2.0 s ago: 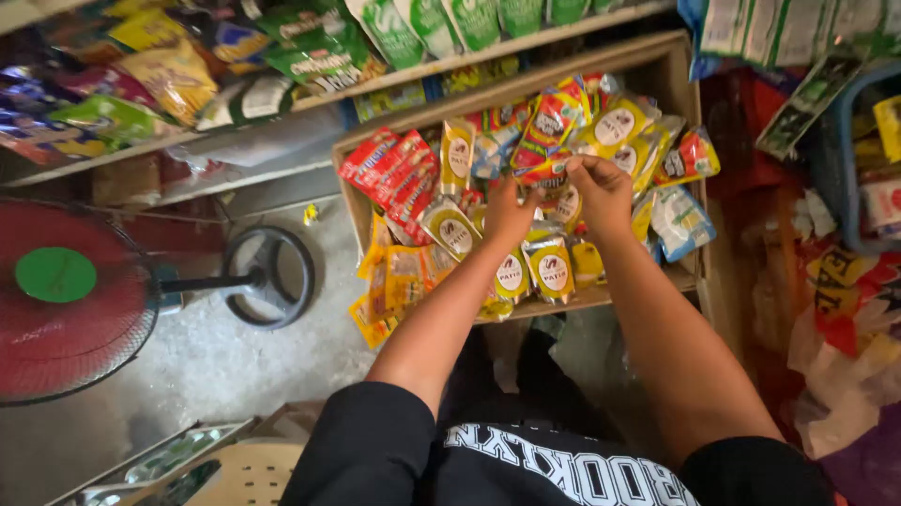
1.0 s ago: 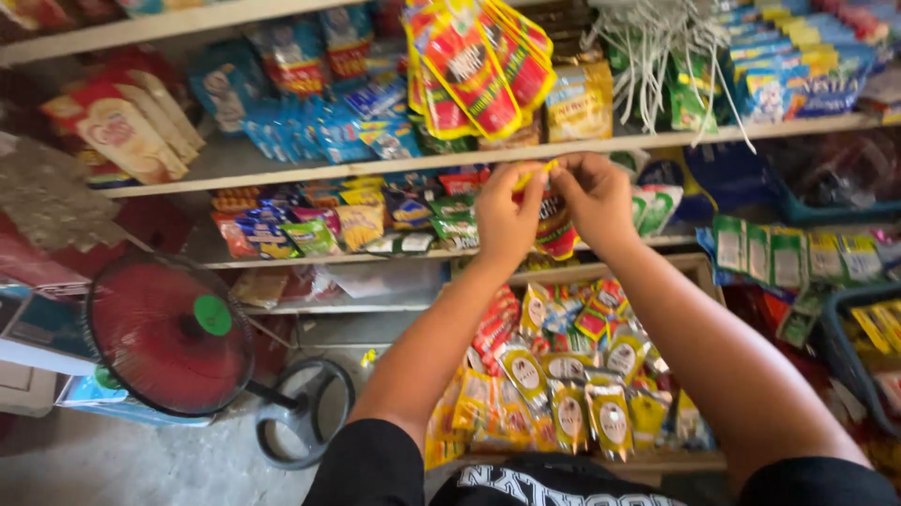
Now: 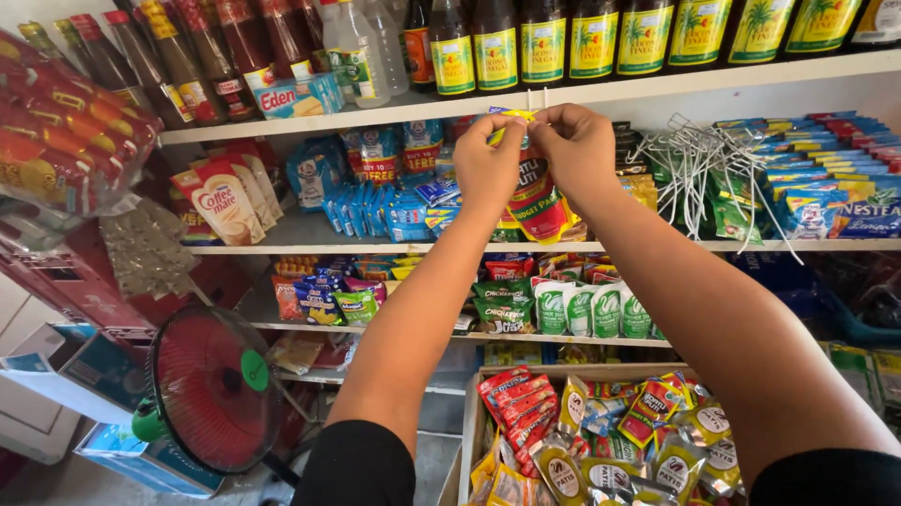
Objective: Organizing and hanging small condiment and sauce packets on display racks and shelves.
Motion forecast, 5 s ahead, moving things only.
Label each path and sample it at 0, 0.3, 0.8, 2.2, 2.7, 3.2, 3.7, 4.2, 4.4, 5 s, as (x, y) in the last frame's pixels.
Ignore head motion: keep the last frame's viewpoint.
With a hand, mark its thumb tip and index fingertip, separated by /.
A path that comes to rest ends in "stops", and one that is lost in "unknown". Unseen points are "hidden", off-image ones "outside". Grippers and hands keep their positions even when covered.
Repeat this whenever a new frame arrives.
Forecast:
red and yellow Datu Puti soy sauce pouch: (649, 409) (649, 409) (649, 409) (649, 409) (649, 409) (649, 409) (634, 410) (657, 438) (645, 434) (588, 295)
left hand: (518, 120)/(515, 125) (521, 127)/(525, 132) (526, 141)/(517, 137) (626, 361)/(627, 345) (639, 461)/(639, 449) (631, 450)/(617, 419) (630, 449)/(612, 440) (651, 476)/(640, 475) (628, 432)/(621, 427) (576, 265)/(569, 259)
right hand: (533, 125)/(533, 127) (536, 133)/(537, 130) (535, 193)/(548, 134) (634, 355)/(629, 329) (675, 472)/(671, 452) (652, 482)/(647, 444) (657, 476)/(658, 456) (669, 435)/(665, 437) (646, 433)/(643, 433) (589, 272)/(581, 275)

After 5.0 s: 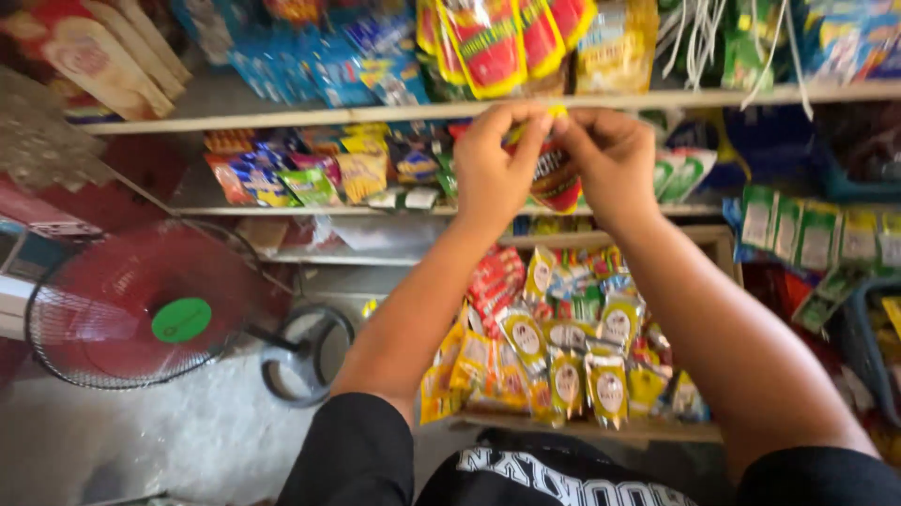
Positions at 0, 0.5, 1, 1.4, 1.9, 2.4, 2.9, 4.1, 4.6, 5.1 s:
red and yellow Datu Puti soy sauce pouch: (552, 166) outside outside outside outside hidden hidden hidden hidden hidden
red and yellow Datu Puti soy sauce pouch: hidden hidden hidden hidden hidden hidden hidden hidden (604, 298) (577, 244)
left hand: (543, 117)/(537, 109) outside outside outside outside (547, 24)/outside (637, 214)/(647, 192) (612, 275)/(616, 274) (600, 293)/(601, 289) (577, 216)/(575, 213)
right hand: (561, 123)/(552, 127) outside outside outside outside outside (692, 183)/(698, 172) (630, 309)/(641, 277) (607, 301)/(609, 286) (586, 226)/(581, 224)

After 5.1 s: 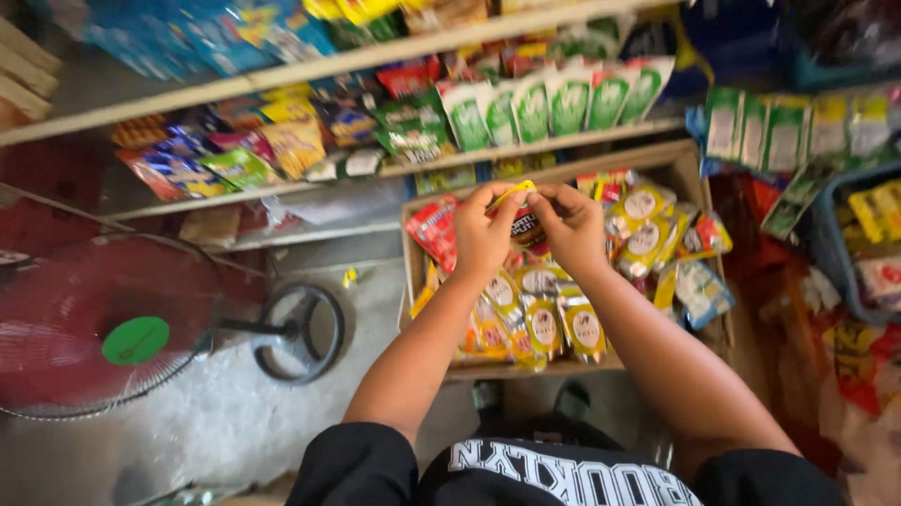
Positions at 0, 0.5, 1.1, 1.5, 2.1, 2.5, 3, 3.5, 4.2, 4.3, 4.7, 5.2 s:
red and yellow Datu Puti soy sauce pouch: (525, 222) (396, 40) outside outside outside outside outside hidden hidden hidden hidden hidden
red and yellow Datu Puti soy sauce pouch: (608, 191) (608, 191) (608, 191) (608, 191) (608, 191) (608, 191) (608, 191) (608, 191) (608, 191) (608, 191) (608, 191) (627, 181)
left hand: (519, 193)/(517, 189) outside outside outside outside outside outside (435, 64)/(414, 5) (587, 225)/(590, 204) (593, 235)/(595, 212) (601, 219)/(600, 187) (604, 197)/(606, 192)
right hand: (533, 198)/(529, 197) outside outside outside outside outside outside (456, 71)/(426, 1) (604, 217)/(597, 198) (611, 229)/(603, 206) (615, 245)/(620, 207) (622, 245)/(628, 222)

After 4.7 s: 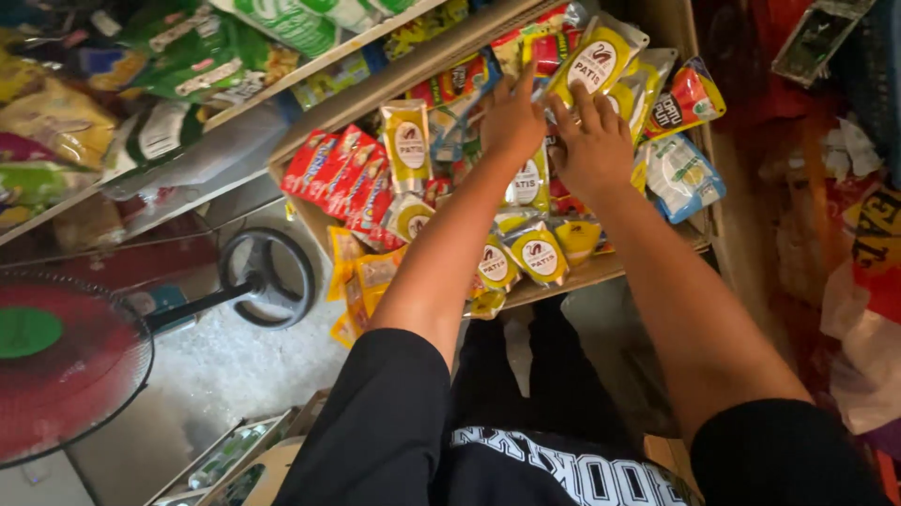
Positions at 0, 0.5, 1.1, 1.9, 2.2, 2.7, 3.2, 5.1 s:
red and yellow Datu Puti soy sauce pouch: (549, 52) (555, 55) (525, 176) (269, 216) outside hidden hidden hidden
left hand: (540, 105)/(531, 59) (536, 74)/(538, 67) (530, 226)/(512, 214) (283, 124)/(295, 114) outside unknown
right hand: (557, 148)/(553, 95) (565, 148)/(568, 112) (538, 151)/(529, 148) (297, 110)/(295, 110) outside unknown

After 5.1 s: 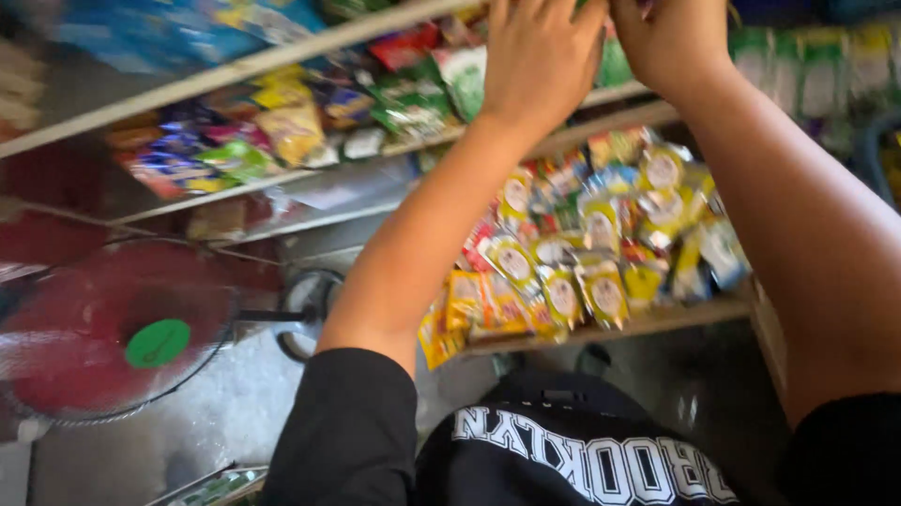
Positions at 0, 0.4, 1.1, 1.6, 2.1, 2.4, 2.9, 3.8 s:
red and yellow Datu Puti soy sauce pouch: hidden hidden (595, 223) (569, 231) (559, 214) (528, 192) (415, 127) outside
left hand: (596, 36)/(597, 16) (648, 174)/(648, 163) (599, 238)/(590, 208) (572, 248)/(556, 222) (527, 196)/(517, 193) (501, 161)/(500, 156) (380, 83)/(372, 77) outside
right hand: outside/(625, 4) (669, 174)/(673, 161) (610, 238)/(636, 199) (582, 239)/(585, 223) (569, 212)/(581, 219) (550, 193)/(555, 185) (423, 71)/(427, 85) outside

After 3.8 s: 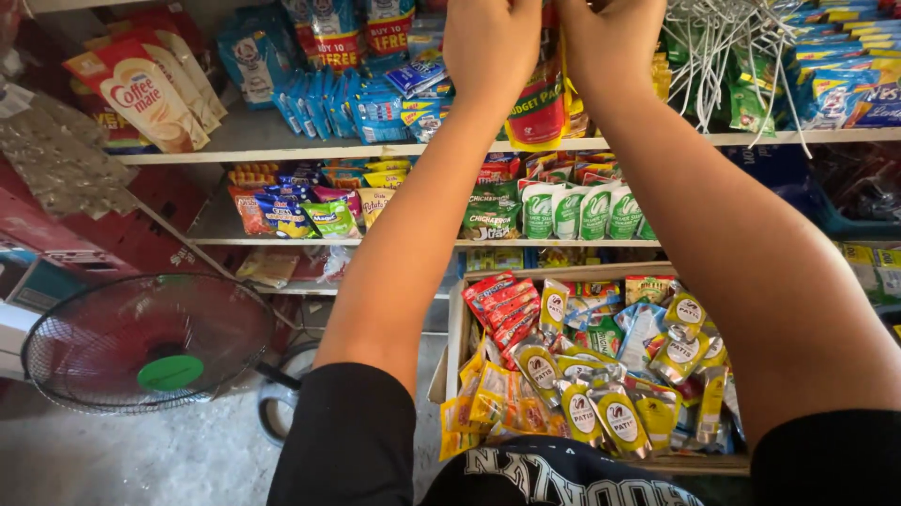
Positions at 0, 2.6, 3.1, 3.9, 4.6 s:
red and yellow Datu Puti soy sauce pouch: hidden hidden hidden (658, 370) (637, 371)
left hand: outside (607, 128)/(593, 131) (697, 278)/(706, 267) (651, 347)/(641, 330) (618, 383)/(618, 360)
right hand: outside (604, 173)/(606, 150) (706, 293)/(701, 281) (684, 368)/(696, 351) (645, 372)/(649, 370)

